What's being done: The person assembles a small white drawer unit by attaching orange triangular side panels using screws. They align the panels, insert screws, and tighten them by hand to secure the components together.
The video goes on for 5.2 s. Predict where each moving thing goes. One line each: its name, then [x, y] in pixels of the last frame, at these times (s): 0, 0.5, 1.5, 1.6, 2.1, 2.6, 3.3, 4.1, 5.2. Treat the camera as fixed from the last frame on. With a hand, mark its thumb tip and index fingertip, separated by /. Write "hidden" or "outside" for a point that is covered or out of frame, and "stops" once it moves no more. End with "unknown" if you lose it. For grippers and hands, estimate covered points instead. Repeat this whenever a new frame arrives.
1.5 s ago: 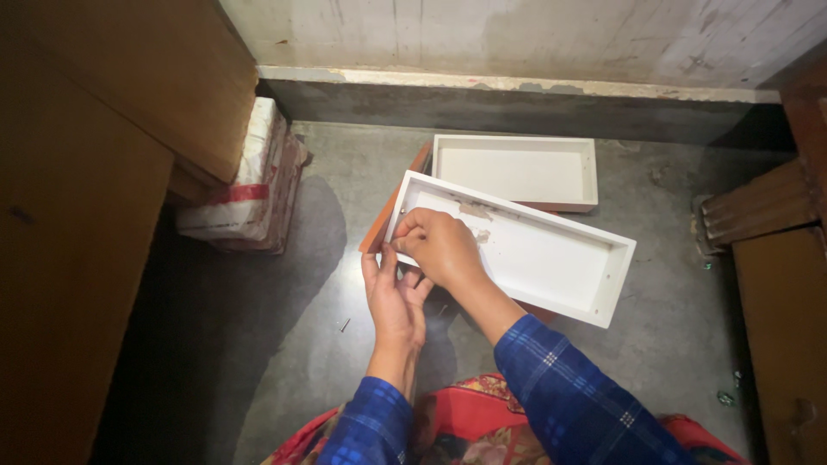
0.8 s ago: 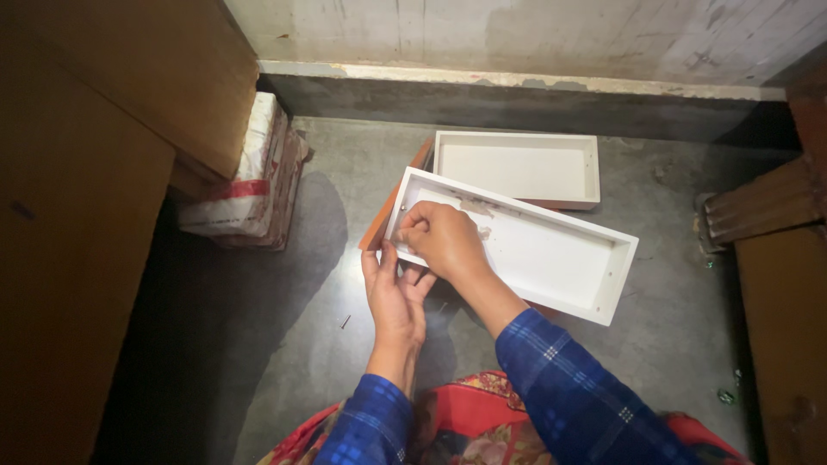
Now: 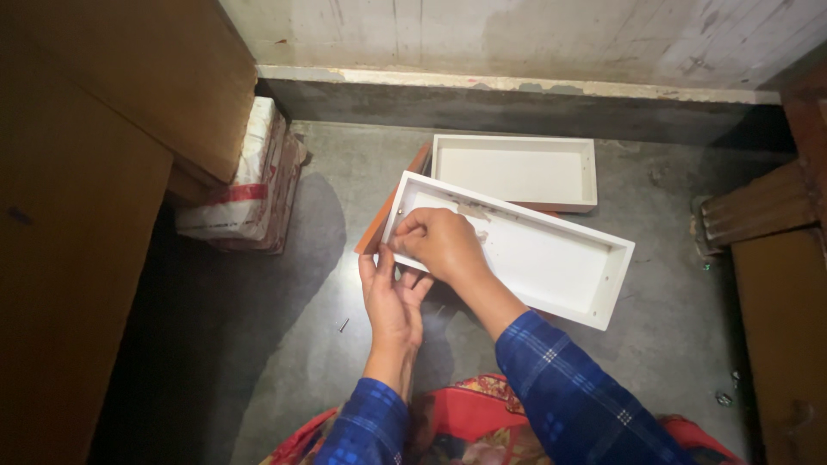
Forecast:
white tray with scuffed bottom: [507, 249] [506, 249] [505, 247] [506, 248] [504, 247] [504, 247] [504, 244] [500, 240] [495, 235]
orange triangular side panel: [382, 216] [382, 216] [382, 214] [381, 215] [380, 214] [379, 213] [379, 212] [367, 215] [362, 216]
left hand: [383, 248]/[379, 231] [382, 249]/[380, 230] [380, 246]/[380, 229] [379, 247]/[379, 230] [378, 247]/[377, 230] [378, 245]/[377, 229] [377, 243]/[377, 227] [369, 236]/[371, 225] [369, 239]/[364, 226]
right hand: [397, 243]/[404, 236] [397, 244]/[404, 232] [399, 238]/[403, 231] [398, 238]/[402, 232] [395, 238]/[401, 231] [394, 242]/[401, 230] [395, 240]/[401, 233] [380, 234]/[390, 237] [377, 234]/[385, 236]

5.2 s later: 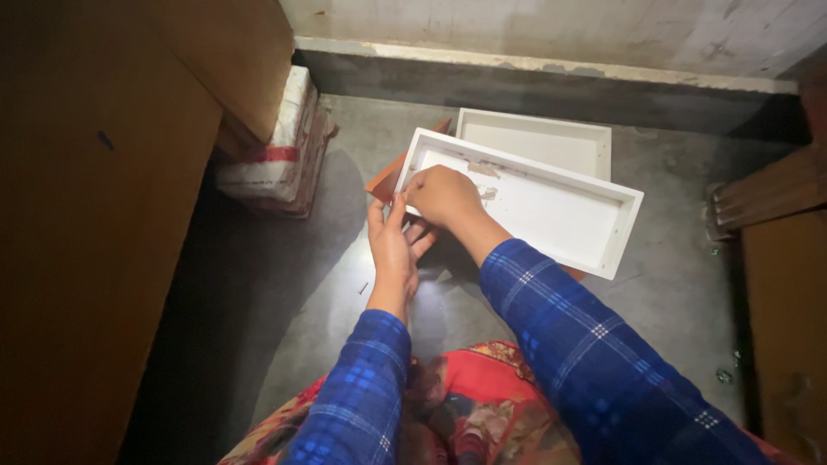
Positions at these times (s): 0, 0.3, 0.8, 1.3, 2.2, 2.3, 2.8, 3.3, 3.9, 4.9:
white tray with scuffed bottom: [516, 201] [498, 192] [497, 173] [478, 163] [474, 156] [474, 158] [457, 137] [459, 138] [456, 146] [446, 137]
orange triangular side panel: [390, 177] [370, 170] [372, 155] [366, 172] [371, 178] [370, 180] [369, 188] [372, 179] [365, 180] [355, 173]
orange triangular side panel: [571, 273] [571, 273] [571, 273] [555, 264] [588, 235] [594, 242] [699, 211] [683, 204] [659, 214] [616, 205]
left hand: [396, 198]/[390, 188] [375, 187]/[373, 180] [418, 185]/[399, 184] [477, 178]/[482, 174] [475, 170]/[479, 168] [475, 170]/[479, 168] [449, 156]/[453, 158] [440, 153]/[447, 153] [435, 155]/[442, 158] [423, 148]/[428, 151]
right hand: [402, 196]/[409, 200] [494, 134]/[496, 121] [585, 156]/[585, 145] [559, 212]/[565, 213] [596, 259]/[607, 254] [609, 264]/[618, 258] [694, 259]/[679, 239] [679, 217]/[665, 207] [627, 204]/[619, 179] [592, 216]/[602, 184]

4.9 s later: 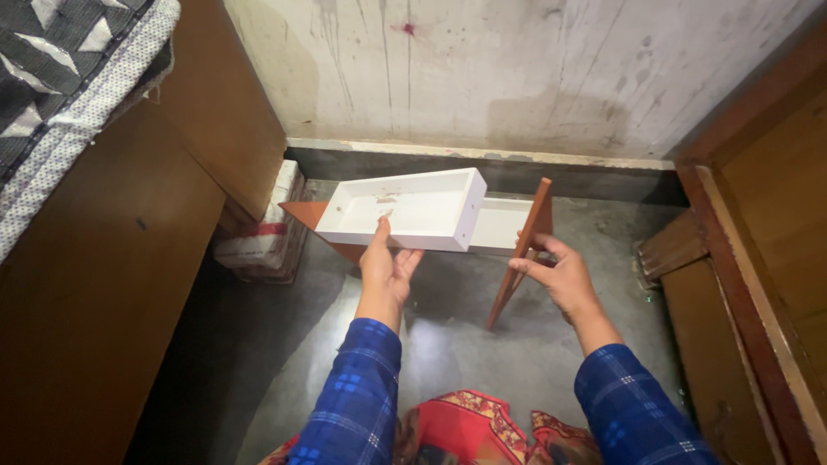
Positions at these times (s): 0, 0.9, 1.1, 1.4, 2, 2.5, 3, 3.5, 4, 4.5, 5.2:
white tray with scuffed bottom: [402, 211] [415, 227] [415, 228] [425, 231] [433, 236] [423, 232] [424, 230] [423, 229] [421, 225] [418, 225] [397, 205]
orange triangular side panel: [332, 240] [342, 242] [344, 242] [352, 247] [356, 233] [351, 225] [353, 220] [349, 221] [342, 211] [334, 205] [332, 206]
orange triangular side panel: [521, 252] [549, 254] [544, 256] [526, 270] [512, 276] [496, 277] [495, 280] [497, 273] [493, 269] [489, 278] [461, 264]
left hand: [382, 219]/[391, 222] [398, 232]/[407, 233] [401, 233]/[406, 233] [417, 238]/[412, 242] [429, 249]/[415, 244] [446, 256]/[433, 253] [469, 279]/[446, 248] [490, 293]/[485, 276] [485, 287]/[481, 277] [484, 291]/[476, 284] [452, 250]/[433, 251]
right hand: [515, 264]/[524, 240] [546, 258]/[569, 265] [548, 263]/[582, 258] [513, 291]/[536, 260] [492, 295]/[528, 261] [473, 297]/[514, 255] [468, 302]/[512, 260] [478, 294]/[514, 258] [470, 337]/[476, 336] [381, 332]/[371, 321] [377, 328]/[378, 324]

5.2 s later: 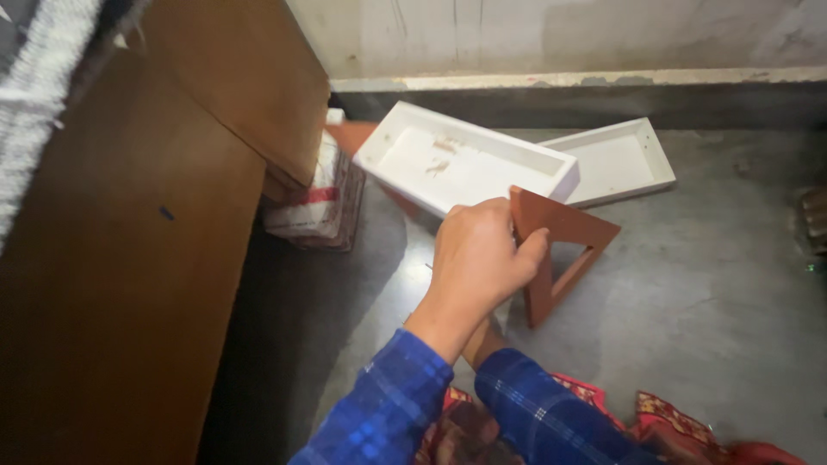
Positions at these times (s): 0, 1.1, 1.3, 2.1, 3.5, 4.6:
white tray with scuffed bottom: [464, 168] [422, 202] [435, 205] [490, 282] [493, 257] [472, 275]
orange triangular side panel: [375, 174] [478, 252] [461, 269] [545, 369] [540, 321] [483, 349]
orange triangular side panel: [558, 249] [543, 138] [540, 180] [681, 244] [608, 211] [531, 238]
small metal screw: hidden [495, 368] [520, 182] hidden [519, 180] [535, 168]
left hand: [545, 231]/[516, 229] [418, 143]/[420, 139] [434, 162]/[440, 158] [486, 242]/[501, 218] [495, 214]/[509, 202] [478, 193]/[525, 183]
right hand: [435, 299]/[435, 293] [516, 378]/[507, 363] [534, 204]/[519, 184] [621, 133]/[578, 113] [526, 176]/[525, 162] [545, 173]/[545, 156]

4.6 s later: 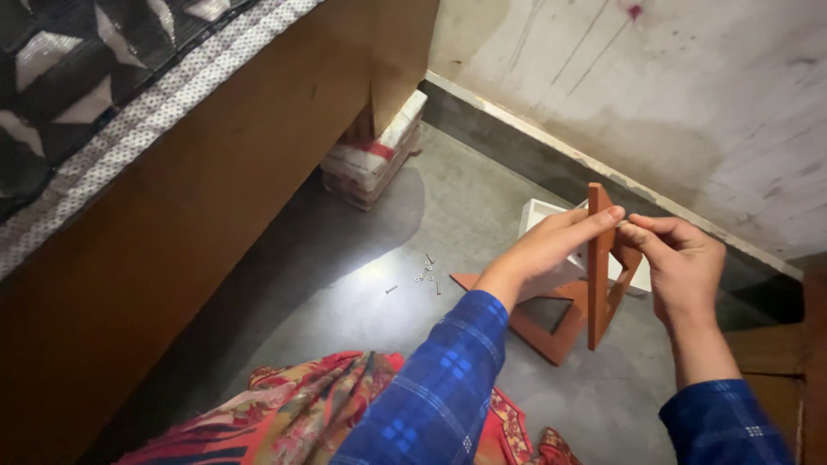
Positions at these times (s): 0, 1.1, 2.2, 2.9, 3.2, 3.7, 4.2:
orange triangular side panel: [540, 325] [547, 332] [553, 333] [557, 330] [520, 319] [500, 306] [497, 306]
orange triangular side panel: [605, 265] [648, 288] [643, 272] [615, 257] [628, 271] [616, 275] [639, 288]
small metal screw: [622, 222] [594, 232] [600, 226] [615, 234] [622, 237] [632, 242] [608, 239]
left hand: [615, 211]/[625, 225] [579, 237]/[586, 237] [597, 255]/[588, 218] [624, 292]/[604, 256] [627, 294]/[606, 260] [633, 290]/[595, 231] [616, 277]/[593, 253]
right hand: [628, 228]/[632, 218] [603, 233]/[605, 225] [608, 235]/[605, 228] [634, 262]/[631, 249] [643, 266]/[641, 255] [641, 245]/[641, 235] [620, 243]/[619, 233]

